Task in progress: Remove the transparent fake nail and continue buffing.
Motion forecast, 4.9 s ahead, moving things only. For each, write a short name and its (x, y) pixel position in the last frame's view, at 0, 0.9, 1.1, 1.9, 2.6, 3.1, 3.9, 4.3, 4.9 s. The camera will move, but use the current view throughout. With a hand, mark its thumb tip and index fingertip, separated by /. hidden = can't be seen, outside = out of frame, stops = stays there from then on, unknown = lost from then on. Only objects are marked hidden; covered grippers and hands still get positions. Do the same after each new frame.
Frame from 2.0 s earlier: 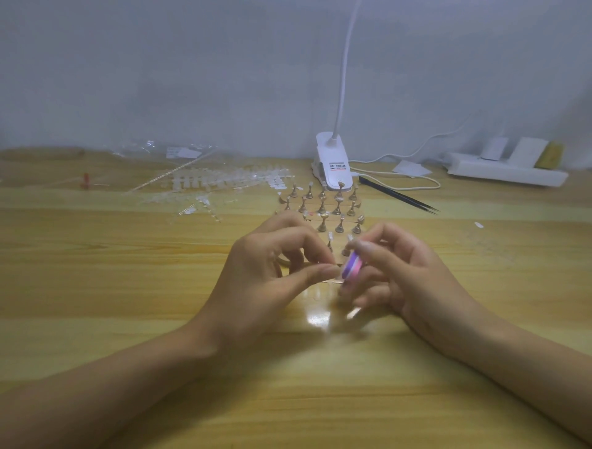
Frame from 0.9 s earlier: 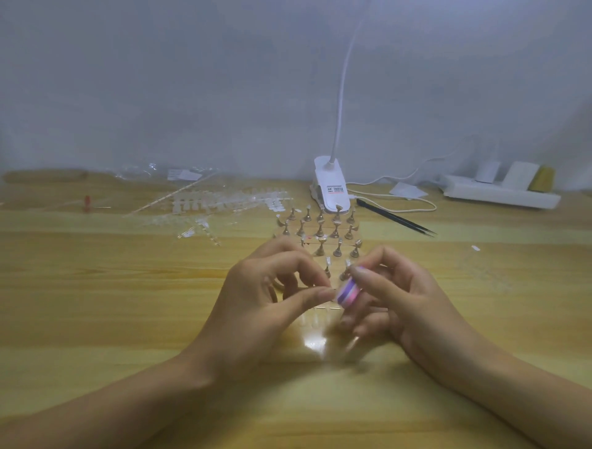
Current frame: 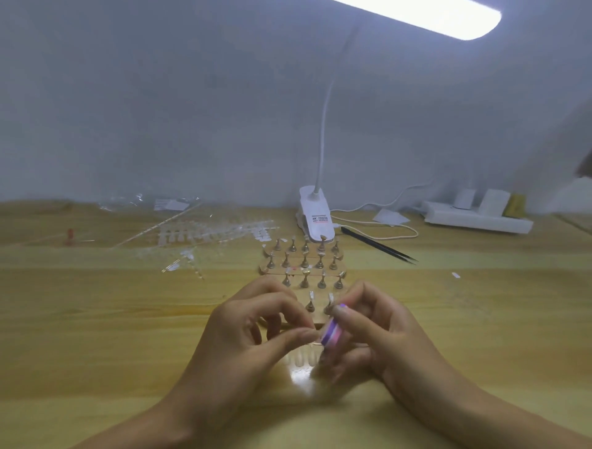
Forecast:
purple and pink buffing block: (333, 331) (332, 340) (330, 330) (320, 344) (318, 350) (325, 341) (320, 351) stops
right hand: (327, 319)/(337, 321) (328, 321)/(341, 324) (322, 320)/(334, 318) (315, 325)/(331, 325) (316, 326)/(322, 328) (317, 330)/(325, 324) (318, 330)/(322, 328) stops

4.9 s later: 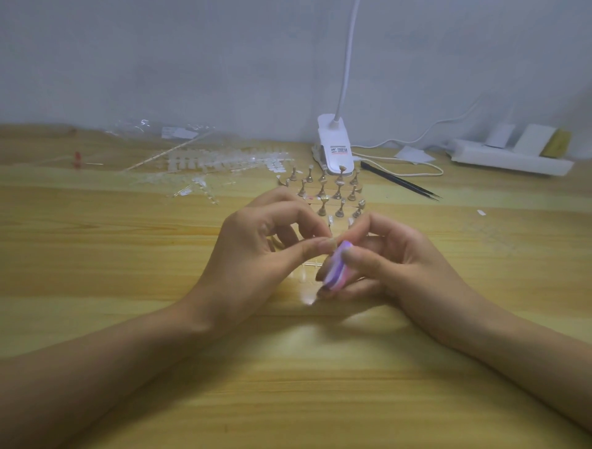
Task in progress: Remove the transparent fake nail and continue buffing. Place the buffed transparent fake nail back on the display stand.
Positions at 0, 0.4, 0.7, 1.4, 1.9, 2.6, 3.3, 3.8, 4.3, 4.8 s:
purple and pink buffing block: (338, 267) (346, 252) (336, 271) (351, 244) (342, 270) (355, 247) (349, 259) (343, 258) (406, 205) (390, 256)
transparent fake nail: (334, 241) (334, 242) (336, 243) (339, 247) (337, 244) (334, 241) (338, 243) (337, 239) (319, 218) (347, 258)
left hand: (344, 245)/(334, 247) (342, 244)/(333, 245) (342, 246)/(335, 248) (349, 253)/(339, 253) (344, 250)/(336, 251) (343, 245)/(333, 245) (348, 248)/(335, 257) (344, 244)/(331, 251) (327, 219)/(314, 236) (367, 265)/(347, 269)
right hand: (345, 244)/(344, 245) (351, 239)/(352, 240) (343, 248)/(345, 245) (360, 228)/(361, 232) (345, 242)/(349, 245) (355, 229)/(364, 236) (355, 243)/(354, 241) (347, 240)/(352, 240) (410, 193)/(419, 194) (342, 293)/(334, 260)

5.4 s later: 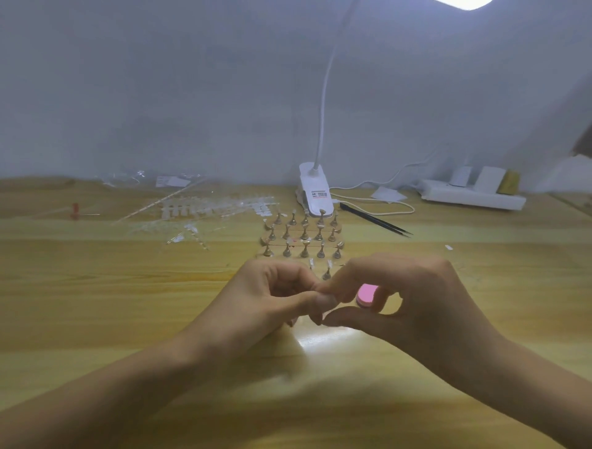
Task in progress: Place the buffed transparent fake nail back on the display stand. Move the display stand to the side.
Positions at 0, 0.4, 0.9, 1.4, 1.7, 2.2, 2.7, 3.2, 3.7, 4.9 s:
transparent fake nail: (331, 296) (370, 245) (360, 259) (347, 262) (344, 264) (345, 264) (346, 262) (345, 262) (346, 264) (353, 275)
left hand: (337, 302)/(333, 310) (339, 279)/(347, 220) (357, 263)/(360, 226) (358, 263)/(358, 216) (356, 258)/(354, 218) (357, 261)/(347, 197) (358, 263)/(352, 194) (339, 276)/(352, 177) (278, 294)/(273, 242) (278, 296)/(278, 265)
right hand: (320, 326)/(323, 303) (367, 255)/(373, 246) (361, 267)/(362, 260) (348, 265)/(350, 262) (345, 268)/(347, 265) (343, 271)/(344, 265) (364, 261)/(348, 264) (364, 262)/(345, 260) (358, 288)/(354, 221) (349, 297)/(340, 234)

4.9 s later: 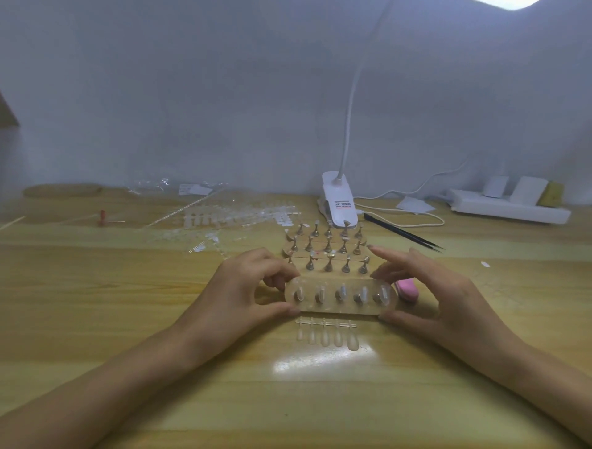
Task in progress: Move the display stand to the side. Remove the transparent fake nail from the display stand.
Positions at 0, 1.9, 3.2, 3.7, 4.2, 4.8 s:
wooden five-peg nail display stand: (340, 297) hidden outside hidden hidden hidden
wooden five-peg nail display stand: (329, 269) (329, 269) (329, 269) (329, 269) (329, 269) (341, 342)
strip of transparent fake nails: (327, 333) hidden hidden hidden (319, 326) (304, 284)

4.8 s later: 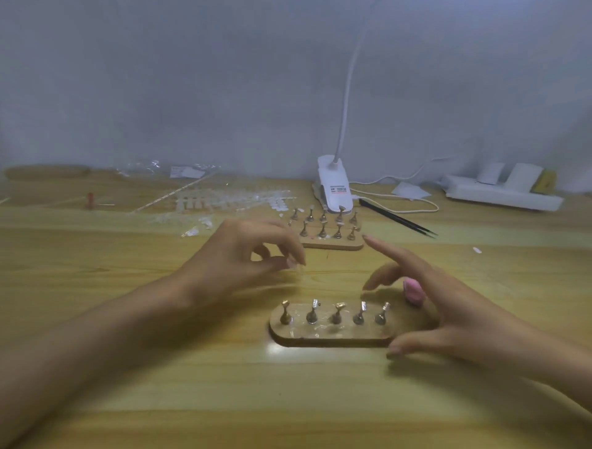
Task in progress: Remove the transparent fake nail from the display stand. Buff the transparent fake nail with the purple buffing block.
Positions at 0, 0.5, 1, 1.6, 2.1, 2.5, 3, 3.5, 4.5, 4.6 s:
purple and pink buffing block: (413, 292) (413, 292) hidden hidden hidden hidden hidden (417, 265) (346, 245) (336, 256)
strip of transparent fake nails: (298, 268) (336, 275) (334, 251) (334, 264) (326, 251) (325, 272) (318, 266) stops
transparent fake nail: hidden hidden hidden (351, 240) (353, 239) (360, 233) (342, 244) (330, 244) stops
left hand: (295, 263)/(302, 262) (321, 273)/(335, 253) (333, 250)/(333, 223) (340, 260)/(340, 253) (333, 248)/(330, 247) (325, 270)/(319, 252) (343, 249)/(331, 249) (332, 248)/(325, 251) stops
right hand: (378, 351)/(367, 238) (368, 284)/(352, 224) (343, 253)/(337, 230) (349, 243)/(347, 228) (353, 244)/(367, 247) (366, 236)/(362, 234) (337, 250)/(348, 240) (406, 280)/(402, 260) (350, 233)/(344, 247) (344, 241)/(343, 250)

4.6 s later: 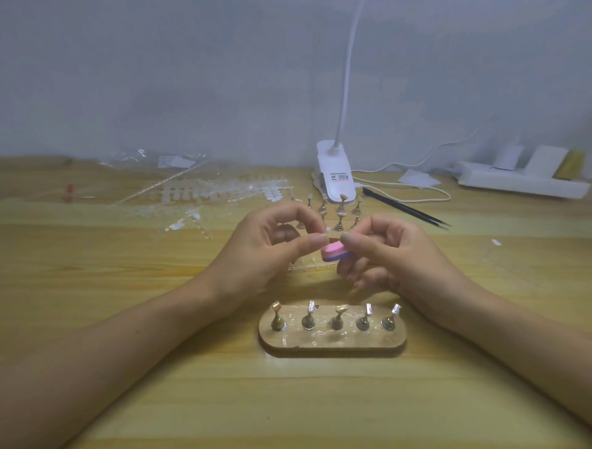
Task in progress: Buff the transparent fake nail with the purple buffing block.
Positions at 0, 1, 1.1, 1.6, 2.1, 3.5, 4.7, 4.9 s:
purple and pink buffing block: (337, 251) (335, 262) (350, 239) (365, 253) (352, 247) (346, 252) (345, 238) (346, 235)
left hand: (330, 240)/(322, 242) (333, 244)/(324, 247) (332, 241)/(323, 245) (331, 230)/(322, 236) (328, 232)/(319, 239) (336, 249)/(330, 251) (335, 240)/(328, 242) (334, 240)/(328, 243)
right hand: (346, 233)/(346, 244) (339, 236)/(337, 250) (354, 223)/(344, 239) (359, 218)/(365, 231) (339, 232)/(322, 243) (341, 228)/(343, 243) (349, 234)/(339, 234) (350, 231)/(339, 233)

